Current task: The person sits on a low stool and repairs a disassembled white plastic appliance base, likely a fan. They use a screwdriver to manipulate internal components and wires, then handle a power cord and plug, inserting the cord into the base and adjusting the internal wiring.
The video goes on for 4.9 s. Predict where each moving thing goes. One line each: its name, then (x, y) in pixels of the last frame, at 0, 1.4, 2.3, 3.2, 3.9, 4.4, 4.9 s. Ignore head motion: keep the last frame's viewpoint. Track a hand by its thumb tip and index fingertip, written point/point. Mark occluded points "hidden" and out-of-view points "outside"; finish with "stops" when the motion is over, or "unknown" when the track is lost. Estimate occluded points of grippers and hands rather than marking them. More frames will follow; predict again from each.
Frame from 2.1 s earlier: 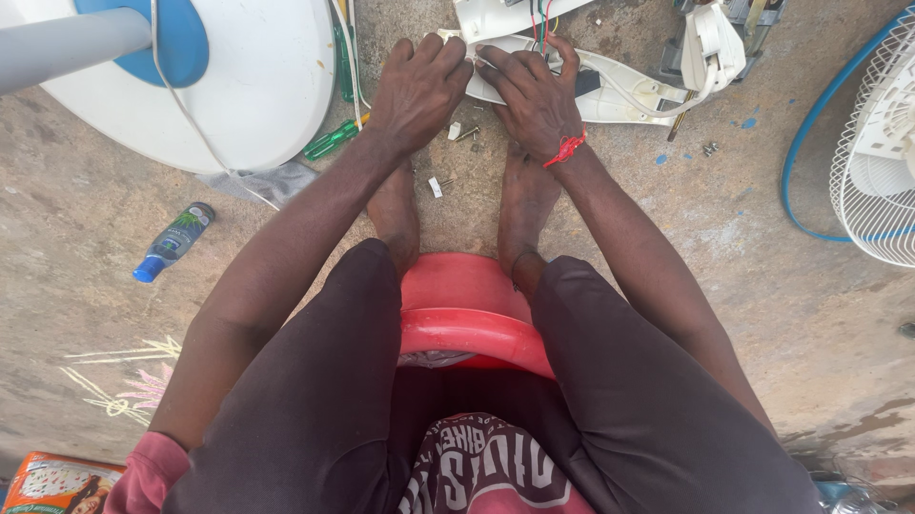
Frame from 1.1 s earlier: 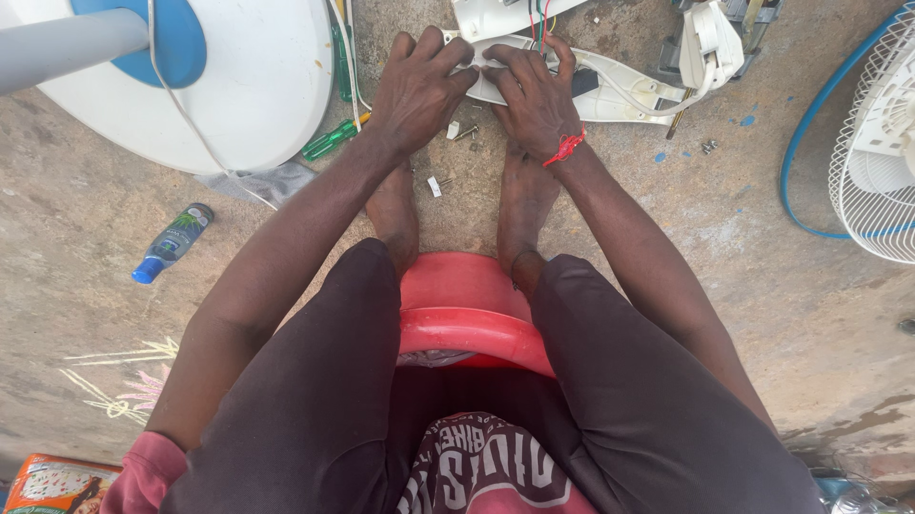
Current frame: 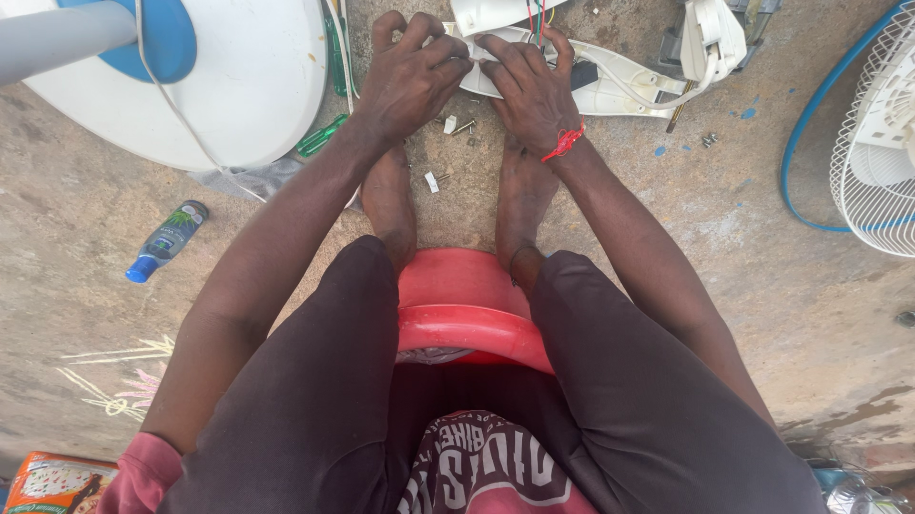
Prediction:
white power cord: (349, 74) (349, 74) (358, 179) (344, 61) (343, 79) stops
left hand: (460, 76)/(463, 69) (430, 90)/(444, 80) (420, 70)/(408, 49) (420, 107)/(421, 97) (464, 62)/(461, 43) (467, 56)/(472, 49) (475, 53)/(469, 49)

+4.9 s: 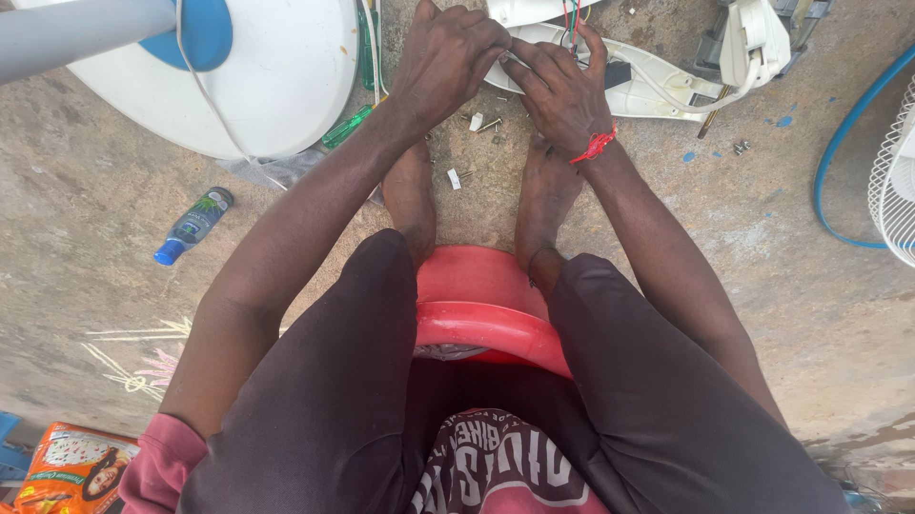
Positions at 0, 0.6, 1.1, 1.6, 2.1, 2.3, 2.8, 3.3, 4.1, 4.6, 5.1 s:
left hand: (506, 50)/(500, 46) (498, 50)/(495, 44) (498, 60)/(486, 57) (493, 73)/(485, 63) (493, 69)/(493, 59) (487, 65)/(490, 58) (489, 52)/(485, 47) (486, 66)/(488, 59) (492, 66)/(489, 60) (497, 56)/(502, 40) (473, 50)/(490, 43)
right hand: (524, 96)/(509, 63) (524, 96)/(512, 72) (522, 93)/(512, 75) (523, 94)/(513, 74) (514, 82)/(515, 51) (529, 64)/(517, 41) (516, 72)/(519, 43) (513, 72)/(518, 40) (511, 74)/(520, 48) stops

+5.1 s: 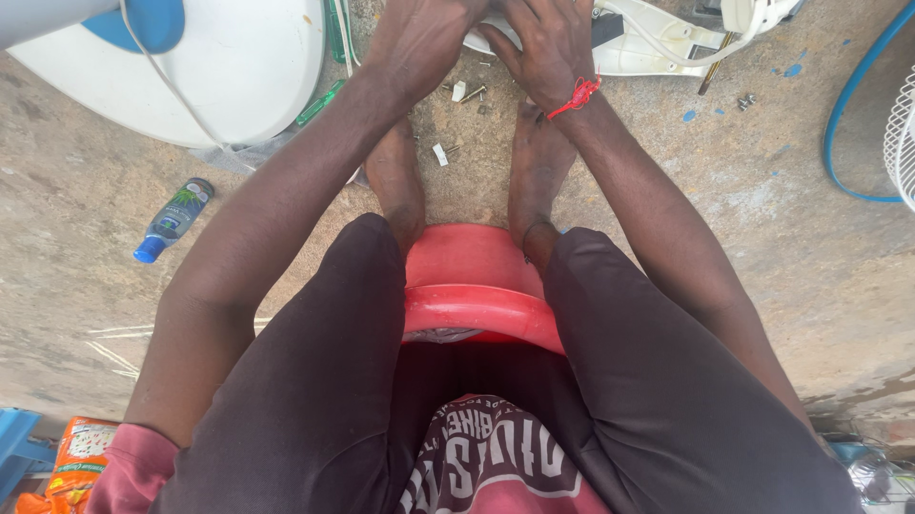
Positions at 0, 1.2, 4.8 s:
left hand: (448, 11)/(466, 2) (470, 23)/(472, 14) (475, 32)/(463, 20)

